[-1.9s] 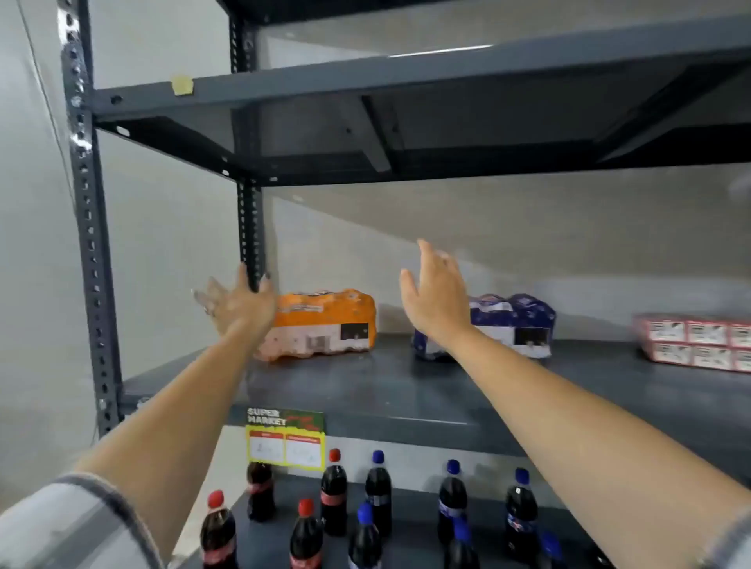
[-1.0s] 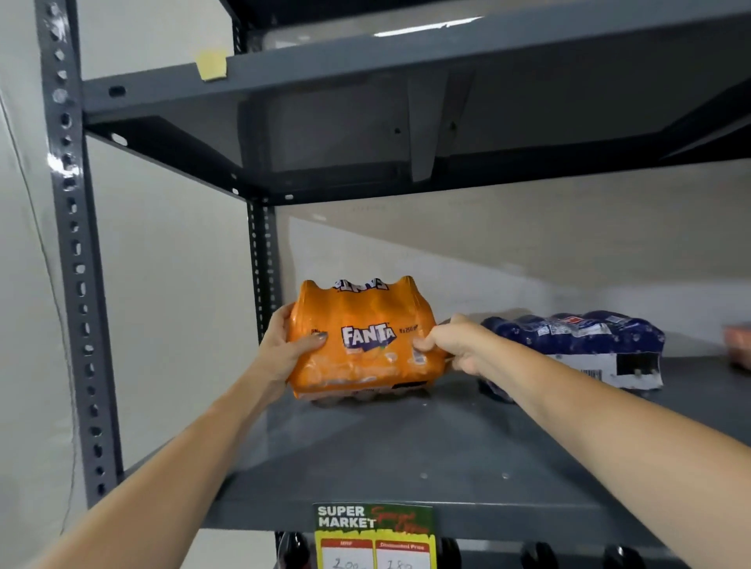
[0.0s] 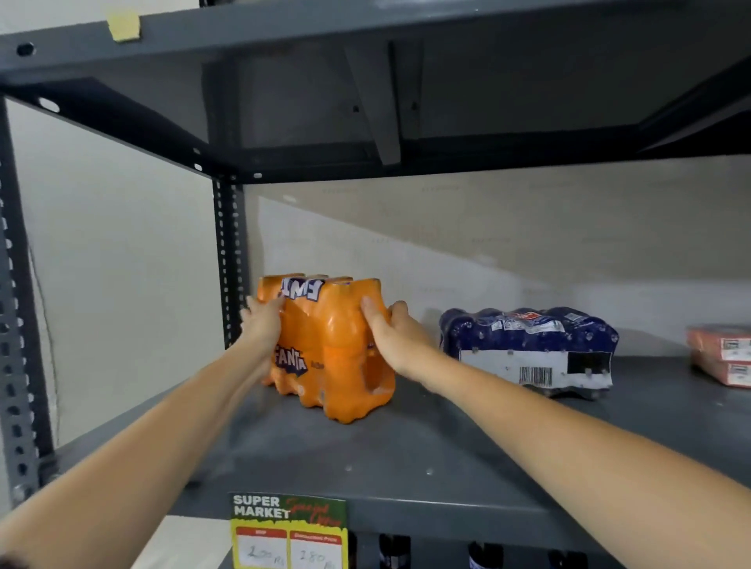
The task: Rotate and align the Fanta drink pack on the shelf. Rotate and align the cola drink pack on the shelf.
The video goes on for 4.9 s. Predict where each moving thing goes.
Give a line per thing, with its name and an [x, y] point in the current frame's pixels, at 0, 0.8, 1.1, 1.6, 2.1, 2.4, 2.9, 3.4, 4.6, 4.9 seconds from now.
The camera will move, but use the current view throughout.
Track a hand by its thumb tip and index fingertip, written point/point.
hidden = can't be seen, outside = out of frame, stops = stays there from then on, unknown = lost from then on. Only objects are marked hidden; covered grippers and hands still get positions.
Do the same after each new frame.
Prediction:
orange Fanta bottle pack: [327, 346] [334, 353] [327, 348] [333, 335] [335, 334] [335, 336] [324, 366] stops
blue Thums Up cola pack: [529, 350] [529, 350] [529, 350] [529, 350] [529, 350] [529, 350] [529, 350] [529, 350] [555, 327] [568, 336]
left hand: [276, 287]/[260, 295] [323, 300]/[323, 287] [298, 293]/[298, 288] [275, 291]/[286, 307] [274, 266]/[303, 298] [265, 276]/[305, 301] [254, 312]/[282, 321] [241, 296]/[200, 262] [514, 314]/[478, 327] [525, 365]/[470, 331]
right hand: [362, 294]/[379, 313] [337, 267]/[325, 296] [365, 267]/[354, 299] [381, 289]/[406, 291] [375, 317]/[399, 308] [373, 328]/[402, 311] [373, 365]/[412, 324] [475, 305]/[487, 298] [585, 321]/[586, 317] [619, 371]/[601, 331]

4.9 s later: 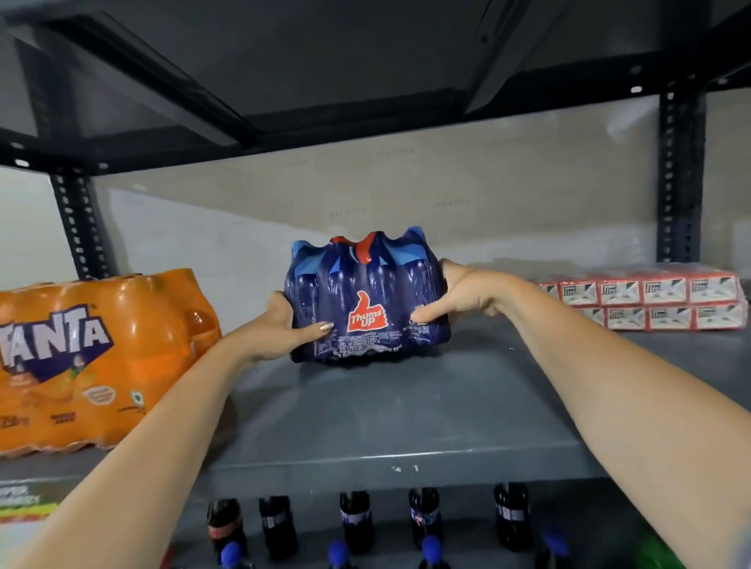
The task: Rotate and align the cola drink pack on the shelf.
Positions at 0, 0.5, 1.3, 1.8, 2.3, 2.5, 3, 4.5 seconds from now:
blue Thums Up cola pack: [367, 298] [366, 301] [378, 307] [368, 315] [365, 307] [365, 301] [366, 300] [350, 325]
left hand: [334, 329]/[303, 303] [363, 282]/[308, 275] [402, 243]/[374, 255] [366, 268]/[365, 257] [295, 276]/[317, 263] [292, 266]/[314, 260] [311, 235]/[317, 279] [260, 313]/[226, 330]
right hand: [416, 325]/[416, 289] [455, 217]/[437, 239] [411, 219]/[403, 268] [378, 254]/[367, 268] [402, 236]/[420, 245] [406, 240]/[427, 249] [388, 278]/[402, 266] [458, 253]/[482, 252]

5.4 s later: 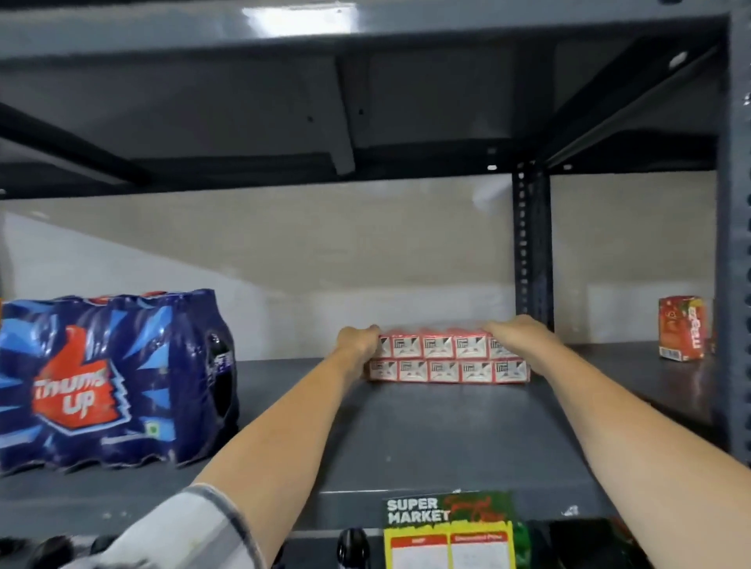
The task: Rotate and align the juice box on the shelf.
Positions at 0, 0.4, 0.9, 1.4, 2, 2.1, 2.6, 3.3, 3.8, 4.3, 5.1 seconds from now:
red Maaza juice box pack: [446, 354] [427, 338] [429, 354] [453, 359] [435, 362] [424, 361] [411, 357] [403, 351] [403, 351] [393, 369] [387, 398]
left hand: [380, 330]/[378, 341] [358, 359]/[358, 349] [399, 350]/[395, 348] [409, 293]/[439, 343] [448, 375]/[434, 339] [437, 372]/[434, 348] [450, 363]/[399, 334] [353, 358]/[349, 347] [357, 332]/[346, 334] [332, 342]/[327, 343] [290, 342]/[310, 376]
right hand: [474, 325]/[496, 343] [474, 341]/[486, 328] [503, 280]/[494, 311] [477, 315]/[481, 334] [422, 303]/[422, 317] [428, 302]/[427, 321] [446, 304]/[436, 319] [460, 300]/[470, 324] [467, 301]/[462, 328] [474, 309]/[469, 338] [494, 328]/[494, 368]

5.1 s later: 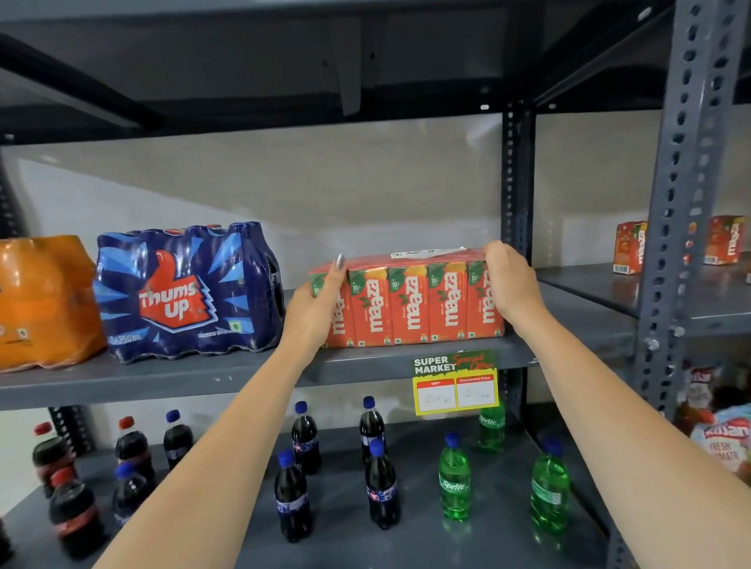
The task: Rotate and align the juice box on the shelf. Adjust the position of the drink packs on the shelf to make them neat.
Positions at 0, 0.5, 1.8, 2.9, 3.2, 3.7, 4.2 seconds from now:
orange Fanta bottle pack: [42, 303] [42, 303] [42, 303] [42, 303] [35, 307] [65, 303] [68, 305]
blue Thums Up cola pack: [188, 291] [188, 291] [195, 292] [217, 293] stops
red Maaza juice box pack: [407, 299] [407, 300] [423, 297] stops
left hand: [338, 256]/[351, 283] [337, 257]/[346, 279] [143, 306]/[114, 297] outside outside outside outside
right hand: [488, 242]/[487, 273] [492, 241]/[490, 273] [219, 331]/[266, 293] [53, 323]/[62, 314] outside/[64, 299] [39, 345]/[98, 300] [47, 344]/[104, 300]

